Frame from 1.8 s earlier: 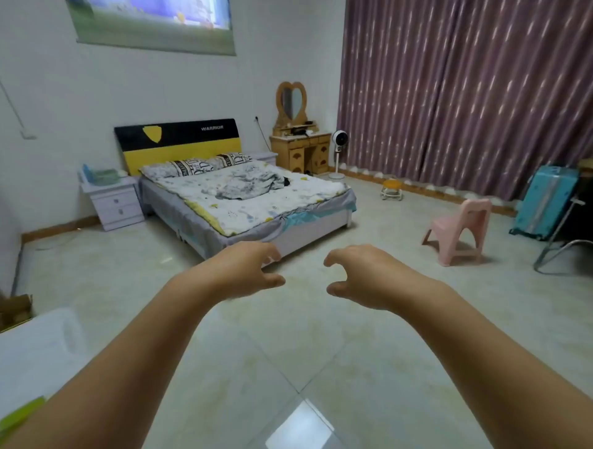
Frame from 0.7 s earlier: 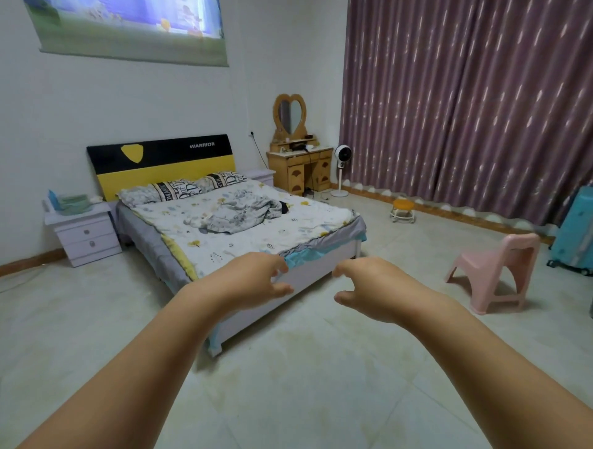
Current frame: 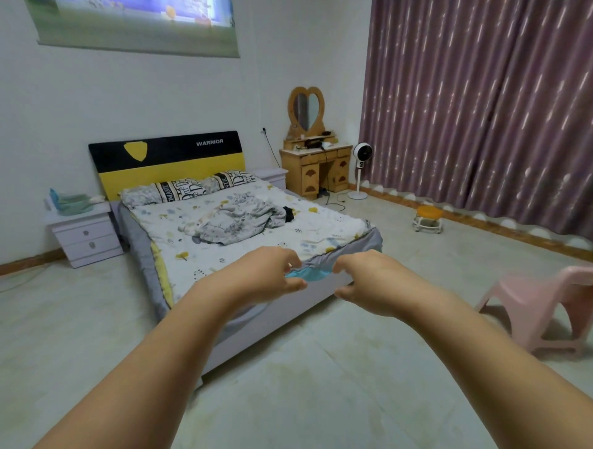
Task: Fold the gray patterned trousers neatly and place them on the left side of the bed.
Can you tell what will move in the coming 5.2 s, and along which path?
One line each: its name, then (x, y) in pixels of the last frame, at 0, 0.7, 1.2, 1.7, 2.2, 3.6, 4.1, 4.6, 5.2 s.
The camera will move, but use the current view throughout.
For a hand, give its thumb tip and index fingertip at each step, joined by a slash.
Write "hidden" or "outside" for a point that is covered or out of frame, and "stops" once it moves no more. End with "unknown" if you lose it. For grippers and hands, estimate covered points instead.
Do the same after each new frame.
left hand: (307, 280)/(302, 263) (295, 215)/(292, 208) (308, 190)/(302, 187) (300, 180)/(294, 179) (288, 173)/(283, 174) (254, 185)/(249, 187) (242, 208)/(239, 211) (235, 228)/(227, 219) (234, 219)/(234, 218)
right hand: (334, 282)/(329, 263) (317, 209)/(315, 201) (322, 187)/(318, 180) (310, 178)/(306, 172) (299, 168)/(296, 166) (267, 181)/(265, 182) (258, 200)/(256, 201) (254, 218)/(246, 209) (260, 213)/(256, 212)

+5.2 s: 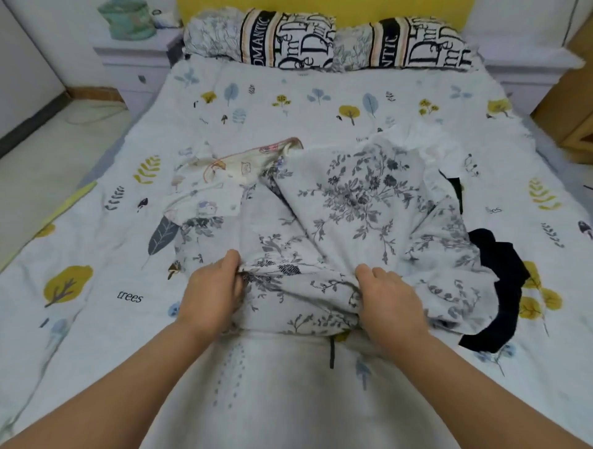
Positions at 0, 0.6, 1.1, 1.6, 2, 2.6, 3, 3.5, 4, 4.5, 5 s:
gray floral patterned trousers: (329, 243) (311, 348) hidden hidden hidden hidden hidden hidden hidden hidden hidden
left hand: (233, 271)/(232, 273) (293, 163)/(278, 192) unknown

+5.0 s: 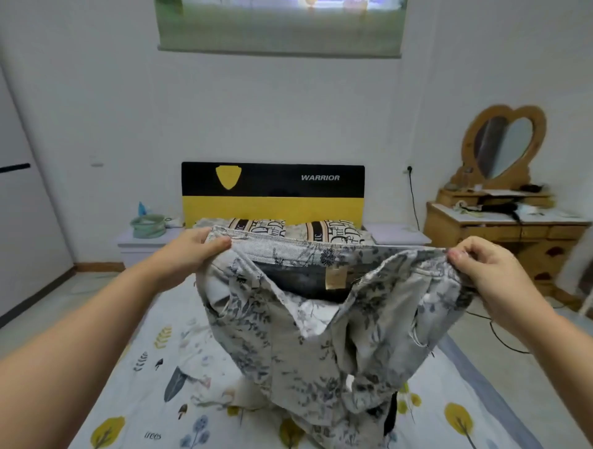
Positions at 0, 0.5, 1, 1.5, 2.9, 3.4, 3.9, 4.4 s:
gray floral patterned trousers: (326, 338) (340, 337) (341, 276) (314, 191) (390, 410) (426, 436) outside outside
left hand: (232, 239)/(233, 247) (260, 245)/(253, 240) (242, 141)/(241, 141) outside (372, 316)/(366, 316) (411, 348)/(409, 345) (409, 374)/(409, 362) (442, 407)/(437, 405)
right hand: (443, 251)/(449, 266) (426, 267)/(433, 255) (441, 157)/(450, 173) outside (487, 414)/(489, 425) (505, 429)/(510, 441) (495, 447)/(503, 447) (467, 422)/(470, 425)

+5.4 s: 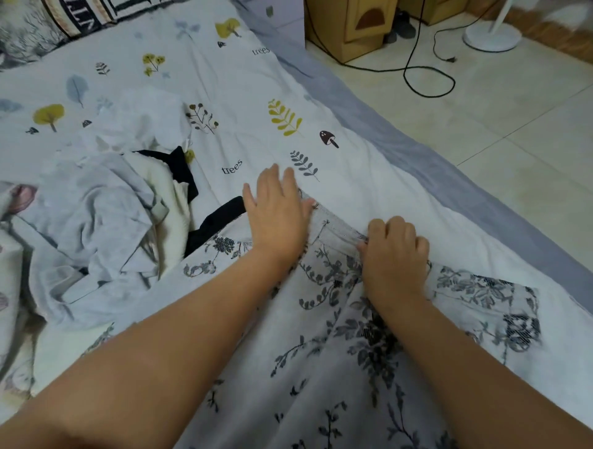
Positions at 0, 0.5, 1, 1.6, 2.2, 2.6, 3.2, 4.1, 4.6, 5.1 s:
gray floral patterned trousers: (329, 361) (321, 379) outside outside outside outside outside outside outside outside
left hand: (307, 197)/(286, 172) (313, 243)/(307, 225) outside outside outside outside outside unknown
right hand: (362, 243)/(376, 233) (342, 260)/(354, 237) outside outside outside outside outside outside outside outside

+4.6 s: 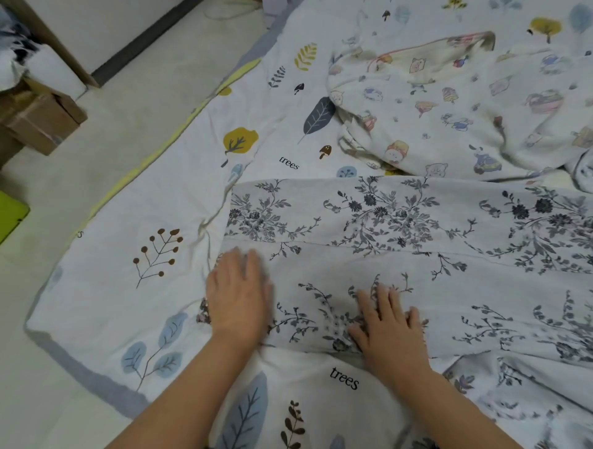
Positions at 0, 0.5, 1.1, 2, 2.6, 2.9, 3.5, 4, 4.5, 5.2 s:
gray floral patterned trousers: (459, 287) (514, 325) (547, 355) (483, 337) (458, 333) (443, 326) (428, 323) (419, 317) (405, 316) (380, 287)
left hand: (266, 289)/(252, 260) (337, 343)/(334, 330) outside (260, 351)/(249, 367) (210, 347)/(198, 351) (175, 300)/(161, 311) (161, 331)/(153, 350) (313, 273)/(319, 252) (341, 248)/(326, 223) (410, 352)/(411, 333)
right hand: (350, 318)/(364, 281) (411, 350)/(403, 341) (487, 431)/(455, 420) (432, 335)/(437, 308) (434, 321)/(466, 338) (382, 296)/(403, 268) (436, 289)/(445, 285) (455, 290)/(450, 273) (443, 274)/(459, 242) (526, 398)/(508, 368)

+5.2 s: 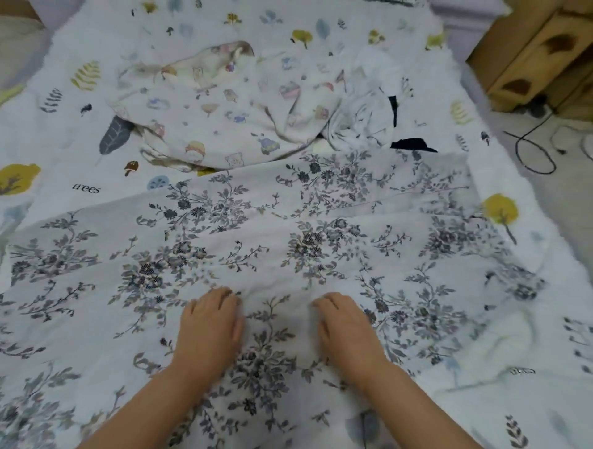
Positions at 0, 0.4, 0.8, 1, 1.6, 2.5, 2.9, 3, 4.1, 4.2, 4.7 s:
gray floral patterned trousers: (250, 287) (250, 287) (250, 287) (250, 287) (269, 278) (307, 270) (326, 254) (322, 254) (382, 243) stops
left hand: (237, 319)/(238, 302) (331, 332)/(333, 321) (400, 363)/(401, 348) (444, 349)/(415, 312) (450, 345)/(448, 334) (414, 243)/(417, 249) (383, 182)/(372, 188) (374, 183)/(364, 181) (447, 216)/(442, 201) (438, 225)/(443, 204) (422, 226)/(418, 214)
right hand: (320, 309)/(310, 294) (460, 354)/(445, 332) (539, 329)/(518, 299) (530, 303)/(515, 268) (549, 298)/(524, 291) (536, 240)/(544, 238) (481, 194)/(487, 196) (465, 198)/(472, 193) (461, 211)/(468, 190) (452, 223)/(460, 201) (467, 232)/(464, 220)

